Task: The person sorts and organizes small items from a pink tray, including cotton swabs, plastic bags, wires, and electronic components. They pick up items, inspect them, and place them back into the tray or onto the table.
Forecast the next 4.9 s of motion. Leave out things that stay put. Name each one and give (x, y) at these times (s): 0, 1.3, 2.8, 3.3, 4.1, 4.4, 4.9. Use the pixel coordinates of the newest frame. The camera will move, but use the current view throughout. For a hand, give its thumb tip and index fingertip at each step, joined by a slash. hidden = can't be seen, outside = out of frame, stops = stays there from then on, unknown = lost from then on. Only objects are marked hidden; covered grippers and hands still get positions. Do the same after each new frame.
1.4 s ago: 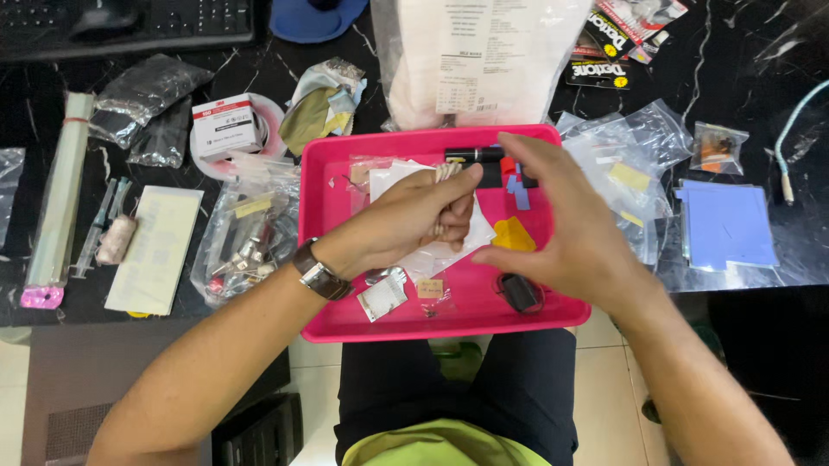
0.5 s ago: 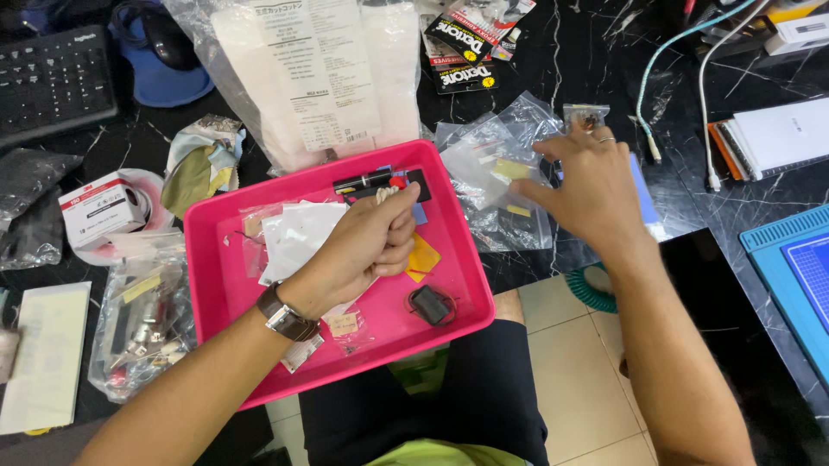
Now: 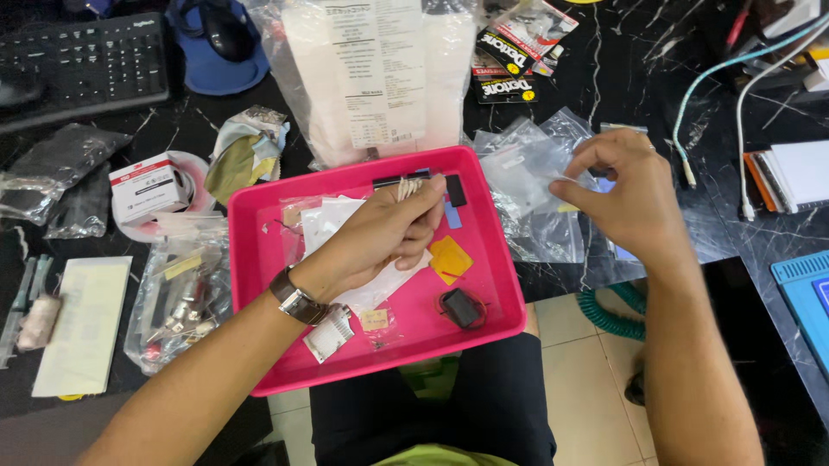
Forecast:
bunch of pink cotton swabs: (409, 197) (314, 175) (350, 205) (350, 196) (377, 177) (374, 180) (375, 191)
small clear zip bag with yellow label: (531, 175) (354, 220) (352, 250) (348, 242) (343, 233) (339, 231) (336, 228)
left hand: (443, 177)/(430, 222) (374, 185)/(357, 186) (380, 222)/(365, 220) (371, 211)/(356, 215) (348, 190)/(343, 194) (341, 199)/(339, 200) (352, 206)/(354, 178)
right hand: (553, 188)/(568, 177) (374, 195)/(375, 182) (340, 217)/(333, 197) (362, 198)/(360, 183) (399, 176)/(406, 156) (393, 181)/(399, 163) (394, 193)/(394, 172)

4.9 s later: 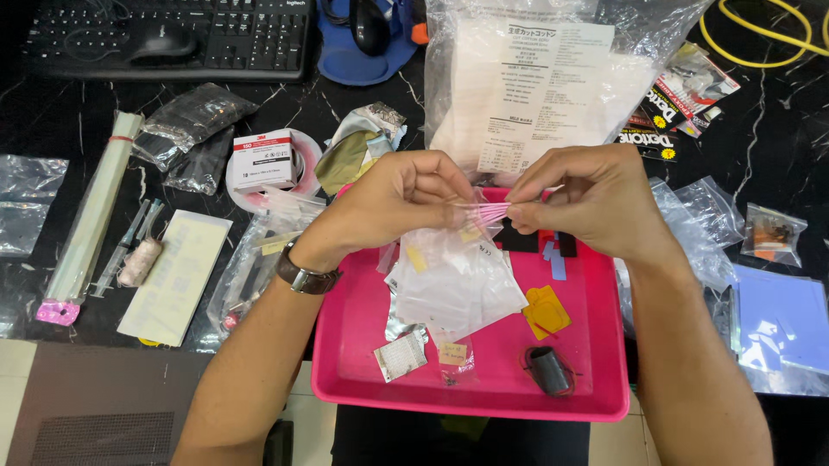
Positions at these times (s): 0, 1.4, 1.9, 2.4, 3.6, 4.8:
bunch of pink cotton swabs: (491, 212) (448, 185) (474, 205) (454, 204) (477, 193) (478, 207)
small clear zip bag with yellow label: (443, 242) (448, 183) (474, 203) (454, 198) (479, 188) (479, 199)
left hand: (467, 224)/(473, 194) (445, 147)/(460, 132) (467, 174)/(472, 166) (461, 167)/(465, 162) (473, 192)/(464, 173) (469, 181)/(468, 177)
right hand: (510, 219)/(517, 198) (472, 203)/(469, 144) (490, 178)/(487, 167) (483, 204)/(491, 187) (476, 202)/(480, 190) (496, 182)/(501, 147)

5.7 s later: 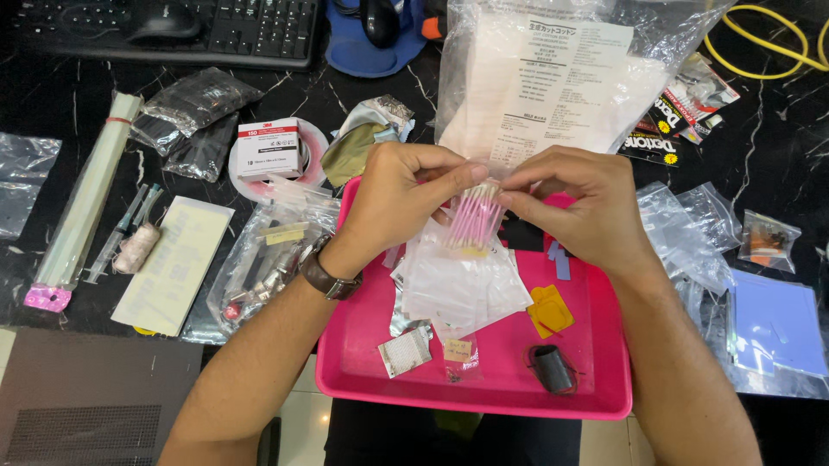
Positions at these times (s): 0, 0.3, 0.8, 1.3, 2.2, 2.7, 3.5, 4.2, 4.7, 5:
bunch of pink cotton swabs: (475, 217) (470, 221) (485, 224) (484, 229) (499, 233) (494, 244) (469, 233) (484, 208) (412, 203) (294, 232)
small clear zip bag with yellow label: (475, 214) (471, 216) (485, 215) (484, 221) (502, 225) (495, 237) (469, 228) (483, 202) (414, 196) (296, 224)
left hand: (479, 174)/(475, 174) (481, 177)/(480, 178) (491, 196)/(490, 182) (479, 203)/(482, 187) (490, 208)/(488, 191) (485, 215)/(487, 202) (485, 207)/(488, 196) (498, 204)/(497, 184) (408, 187)/(415, 161) (288, 217)/(281, 178)
right hand: (502, 196)/(505, 184) (503, 201)/(500, 191) (509, 191)/(509, 191) (507, 200)/(509, 193) (501, 208)/(499, 198) (495, 216)/(491, 206) (494, 212)/(493, 203) (515, 193)/(523, 189) (485, 200)/(476, 170) (332, 201)/(335, 188)

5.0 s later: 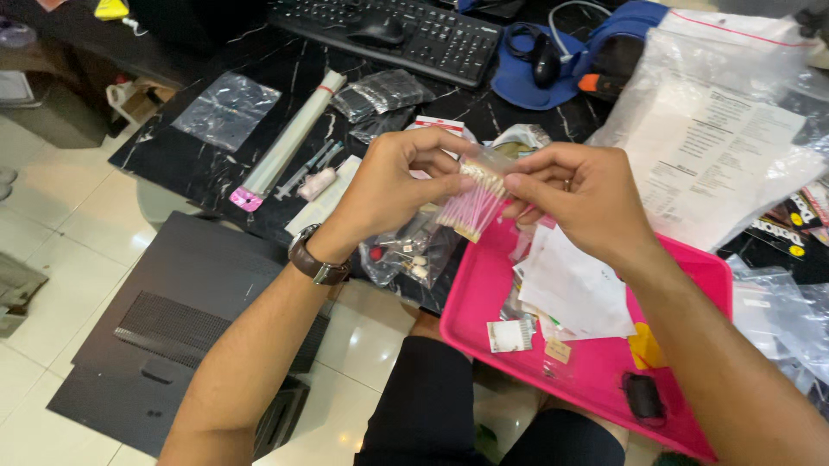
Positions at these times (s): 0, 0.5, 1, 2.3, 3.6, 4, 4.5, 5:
bunch of pink cotton swabs: (473, 198) (424, 206) stops
small clear zip bag with yellow label: (475, 193) (427, 200) stops
white plastic pouch: (580, 287) (580, 287) (586, 289) (643, 217) outside stops
white plastic pouch: hidden hidden hidden (584, 285) (598, 279) (630, 250) (719, 265) (800, 327)
left hand: (473, 186)/(477, 155) (419, 184)/(422, 158) (542, 330)/(568, 286) (616, 210)/(610, 203) (544, 295)/(543, 293) (591, 217)/(593, 188) (625, 237)/(628, 226) (557, 294)/(558, 283)
right hand: (506, 184)/(507, 176) (550, 195)/(550, 181) (621, 250)/(617, 233) (623, 238)/(633, 234) (596, 327)/(584, 284) (619, 254)/(609, 241) (681, 270)/(678, 263) (771, 333)/outside

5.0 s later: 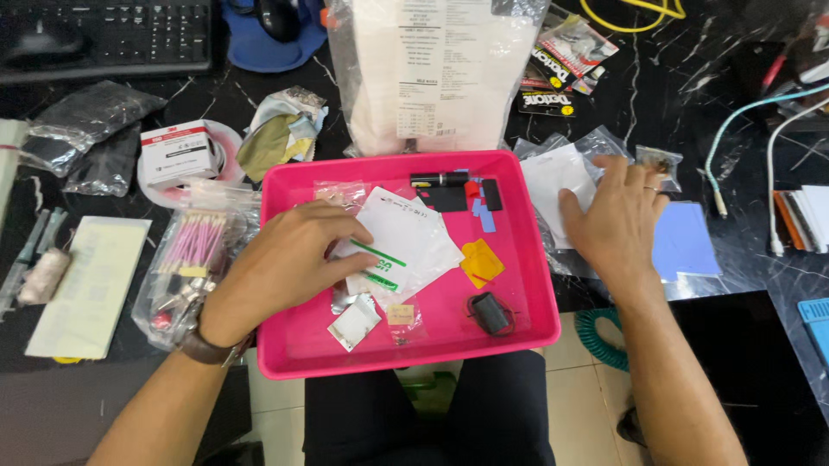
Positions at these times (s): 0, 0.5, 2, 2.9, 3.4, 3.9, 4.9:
white plastic pouch: (562, 192) (550, 220) stops
white pouch with green stripes: (395, 241) (388, 245) (437, 219) (547, 189) stops
tiny clear zip bag with red line: hidden hidden hidden (390, 235) (389, 236) (404, 197) (520, 174)
left hand: (366, 262)/(366, 248) (372, 269)/(365, 191) (399, 213)/(400, 136) (371, 252)/(363, 231) (372, 262)/(367, 218) (380, 207)/(389, 202) (367, 232)/(378, 214)
right hand: (566, 197)/(599, 166) (403, 254)/(401, 195) (487, 214)/(485, 162) (574, 177)/(563, 147) (398, 223)/(399, 215) (412, 194)/(403, 214) (529, 177)/(523, 180)

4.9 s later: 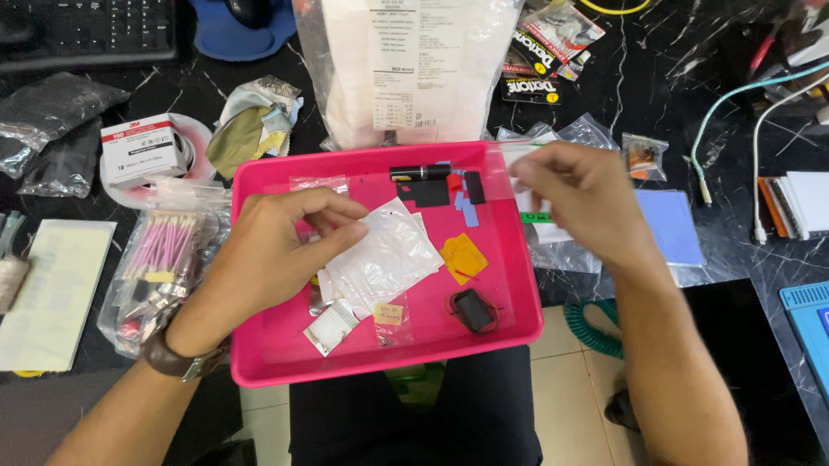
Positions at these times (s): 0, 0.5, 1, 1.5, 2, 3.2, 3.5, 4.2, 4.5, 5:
translucent white zip pouch: (382, 256) (385, 258) (377, 212) (371, 189) (388, 176) (556, 190) (542, 194) stops
white pouch with handwriting and yellow tape: hidden hidden (381, 261) (381, 261) (381, 261) (381, 261) (377, 260) (391, 207) (379, 191) (387, 185)
left hand: (352, 233)/(363, 214) (367, 287)/(346, 219) (348, 197)/(347, 182) (337, 172)/(345, 183) (339, 167)/(347, 163) (394, 217)/(391, 212) (342, 291)/(342, 226) (360, 196)/(348, 204) (345, 189)/(317, 174) (348, 180)/(320, 172)
right hand: (520, 171)/(514, 174) (469, 218)/(477, 200) (412, 210)/(412, 206) (420, 210)/(396, 206) (415, 230)/(419, 212) (576, 187)/(597, 173) (418, 277)/(394, 217) (430, 226)/(410, 233) (461, 198)/(450, 193) (372, 266)/(377, 248)

